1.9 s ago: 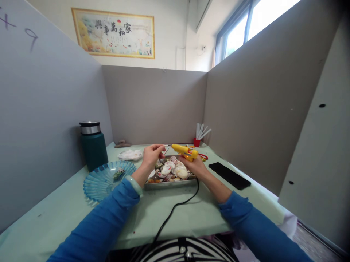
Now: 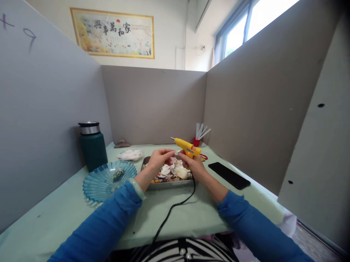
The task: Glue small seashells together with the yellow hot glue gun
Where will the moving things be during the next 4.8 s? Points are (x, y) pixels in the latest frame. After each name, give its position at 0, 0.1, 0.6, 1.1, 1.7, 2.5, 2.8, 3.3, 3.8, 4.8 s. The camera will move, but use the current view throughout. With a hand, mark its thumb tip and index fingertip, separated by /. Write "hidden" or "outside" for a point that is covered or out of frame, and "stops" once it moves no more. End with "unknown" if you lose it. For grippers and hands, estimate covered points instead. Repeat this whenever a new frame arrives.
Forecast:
yellow hot glue gun: (188, 147) (189, 147) (187, 148) (186, 152) (185, 154) (184, 154) stops
small white seashell piece: (176, 153) (176, 153) (175, 153) (166, 147) stops
left hand: (176, 152)/(175, 153) (176, 152)/(175, 152) (177, 154)/(175, 153) (168, 147)/(166, 146) (167, 147)/(165, 146) (166, 147)/(164, 145) (167, 147)/(165, 144) (167, 147)/(165, 146) stops
right hand: (180, 153)/(181, 155) (180, 153)/(181, 154) (178, 154)/(180, 155) (178, 158)/(180, 159) stops

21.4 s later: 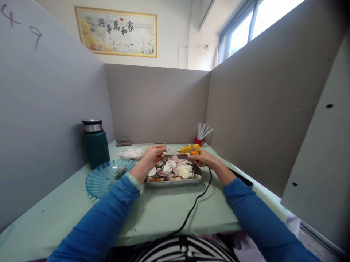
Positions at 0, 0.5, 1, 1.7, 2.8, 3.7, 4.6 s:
yellow hot glue gun: (191, 149) (190, 151) (191, 149) (186, 155) stops
right hand: (187, 157)/(194, 161) (186, 157)/(191, 157) (187, 155)/(188, 155) (186, 158)/(184, 155) (184, 159)/(182, 157) stops

